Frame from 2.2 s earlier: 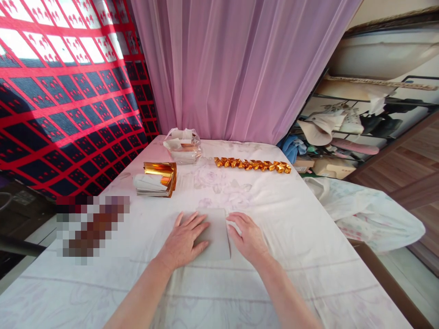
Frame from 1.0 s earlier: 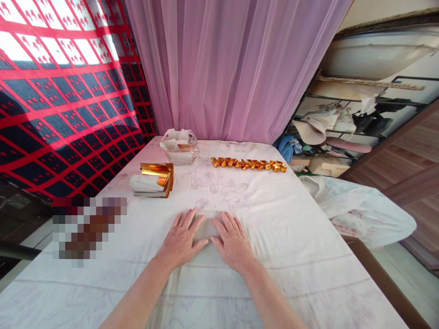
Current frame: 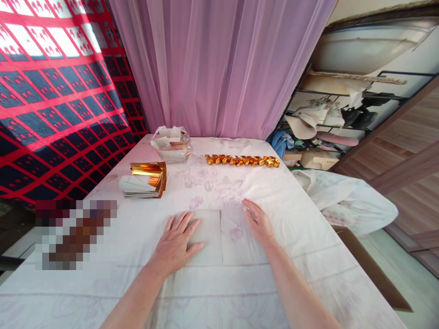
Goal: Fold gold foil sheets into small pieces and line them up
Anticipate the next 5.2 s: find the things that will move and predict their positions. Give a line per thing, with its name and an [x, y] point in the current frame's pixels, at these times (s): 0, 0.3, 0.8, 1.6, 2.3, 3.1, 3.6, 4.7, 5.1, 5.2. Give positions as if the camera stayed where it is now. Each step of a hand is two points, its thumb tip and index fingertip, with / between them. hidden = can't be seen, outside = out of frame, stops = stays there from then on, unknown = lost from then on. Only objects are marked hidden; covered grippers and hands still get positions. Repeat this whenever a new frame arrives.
gold foil sheet with pale backing: [202, 237] [202, 237] [202, 236] [202, 234] [203, 234] [203, 231] [204, 227] stops
left hand: [200, 243]/[199, 221] [200, 242]/[199, 221] [200, 241]/[199, 220] [201, 238]/[199, 219] [200, 233]/[199, 218] [199, 231]/[199, 220] [202, 246]/[203, 233] [209, 244]/[214, 227] [214, 251]/[214, 228] [214, 251]/[214, 228]
right hand: [243, 208]/[239, 202] [250, 213]/[247, 205] [283, 212]/[287, 204] [226, 259]/[212, 240] [212, 265]/[209, 239] [214, 247]/[211, 239] [216, 243]/[214, 242] [217, 222]/[219, 230] [219, 221]/[218, 223] [220, 220]/[219, 219]

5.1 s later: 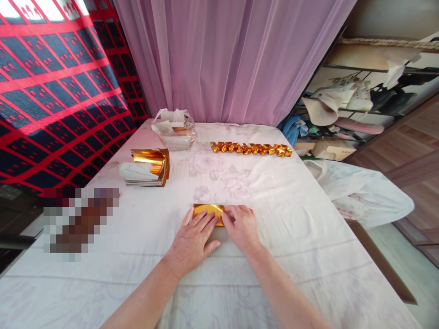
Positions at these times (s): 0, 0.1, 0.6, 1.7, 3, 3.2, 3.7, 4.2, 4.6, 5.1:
left hand: [220, 242]/[220, 218] [220, 242]/[219, 219] [219, 242]/[218, 220] [205, 224]/[208, 210] [193, 214]/[193, 212] [193, 213]/[193, 214] [193, 213]/[192, 208] [193, 214]/[195, 212] stops
right hand: [224, 212]/[223, 213] [226, 211]/[224, 209] [221, 209]/[221, 205] [221, 210]/[221, 202] [221, 210]/[220, 205] stops

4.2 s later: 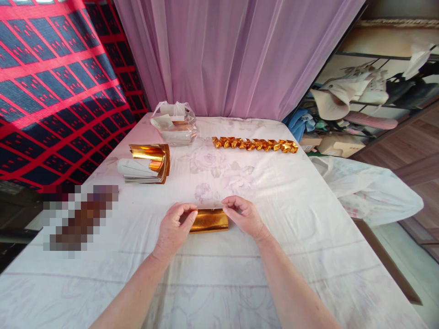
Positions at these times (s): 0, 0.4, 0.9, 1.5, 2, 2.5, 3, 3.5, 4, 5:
left hand: [194, 212]/[196, 210] [193, 212]/[195, 213] [193, 212]/[195, 212] [194, 212]/[196, 213] [194, 213]/[196, 215] [193, 213]/[195, 215] [193, 213]/[196, 210] [193, 213]/[196, 210] [192, 213]/[196, 211] [197, 220]/[197, 213]

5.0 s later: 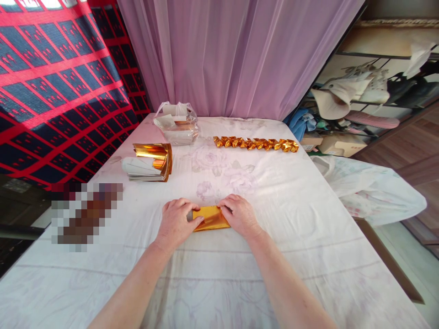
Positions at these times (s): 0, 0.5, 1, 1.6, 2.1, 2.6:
right hand: [223, 206]/[217, 208] [224, 207]/[218, 208] [223, 209]/[216, 211] [221, 211]/[213, 212] [218, 212]/[211, 209] [217, 218]/[212, 209]

